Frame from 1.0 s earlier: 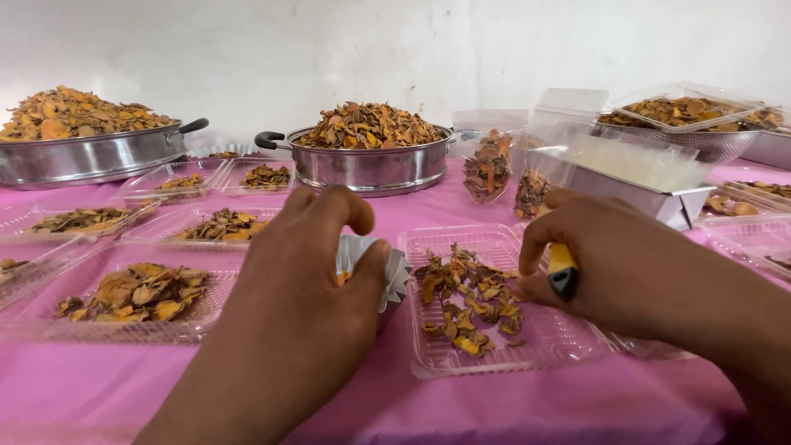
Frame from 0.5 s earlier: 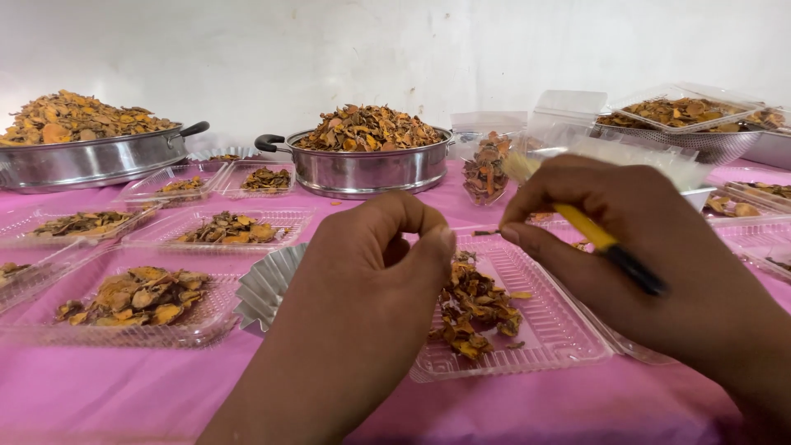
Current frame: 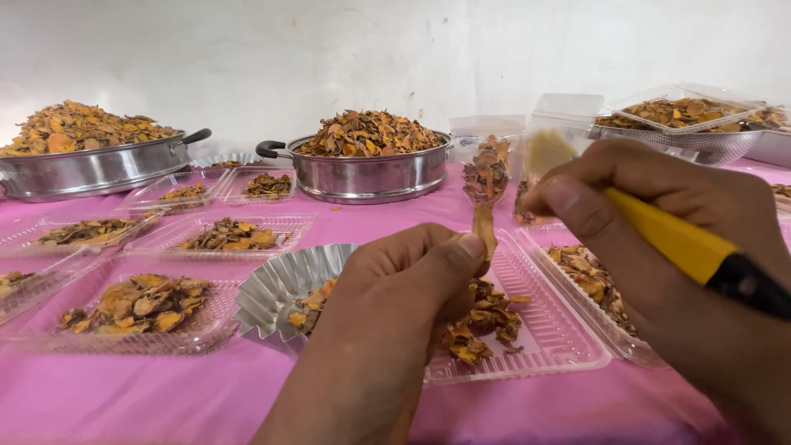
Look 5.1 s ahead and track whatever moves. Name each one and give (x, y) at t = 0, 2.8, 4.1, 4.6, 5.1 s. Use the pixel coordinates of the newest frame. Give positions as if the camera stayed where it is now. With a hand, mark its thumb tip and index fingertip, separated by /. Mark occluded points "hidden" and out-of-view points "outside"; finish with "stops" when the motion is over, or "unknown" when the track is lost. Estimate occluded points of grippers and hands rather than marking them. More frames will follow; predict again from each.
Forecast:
long narrow dried root slice: (483, 231) (453, 239) (463, 250) (447, 232) (349, 220)
left hand: (478, 235)/(450, 294) (462, 242)/(446, 275) (454, 261)/(439, 287) (454, 242)/(426, 281) (364, 229)/(363, 272)
right hand: (554, 179)/(524, 208) (612, 209)/(587, 214) unknown

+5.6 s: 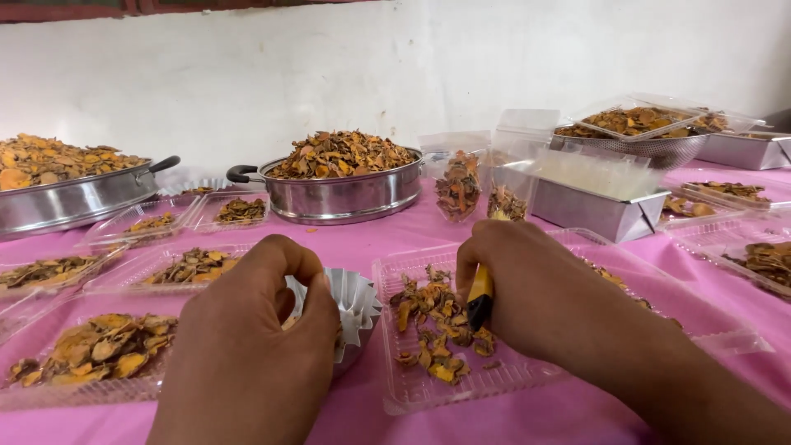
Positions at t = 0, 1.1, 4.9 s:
yellow brush with black tip: (483, 277) (565, 229) hidden
broad tan dried root slice: hidden (483, 304) (442, 280)
left hand: (319, 292)/(319, 310) (478, 299)/(445, 348) (446, 283)/(398, 323)
right hand: (499, 303)/(470, 311) (480, 285)/(481, 295) unknown

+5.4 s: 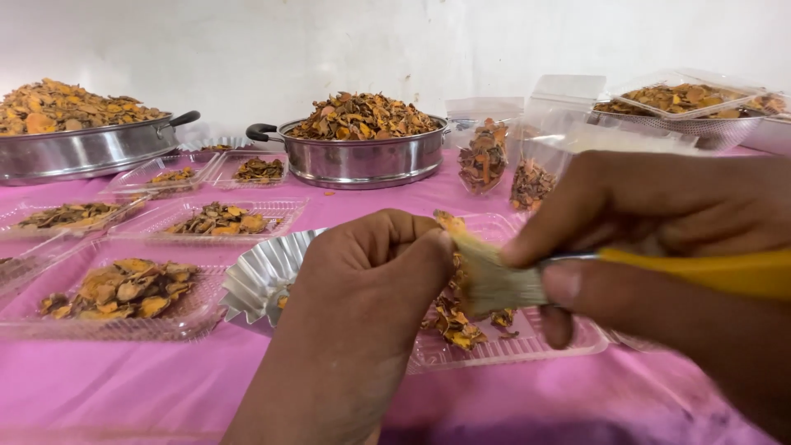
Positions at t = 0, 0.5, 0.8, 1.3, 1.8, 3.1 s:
yellow brush with black tip: hidden (650, 211) (546, 222) (529, 280) (602, 225) (540, 291)
broad tan dried root slice: (452, 230) (338, 209) hidden hidden hidden hidden
round brown dried root slice: hidden hidden hidden hidden (473, 250) (477, 341)
left hand: (452, 243)/(439, 293) (336, 235)/(346, 251) (314, 259)/(300, 253) (387, 270)/(383, 281) (456, 256)/(449, 280) (460, 296)/(448, 331)

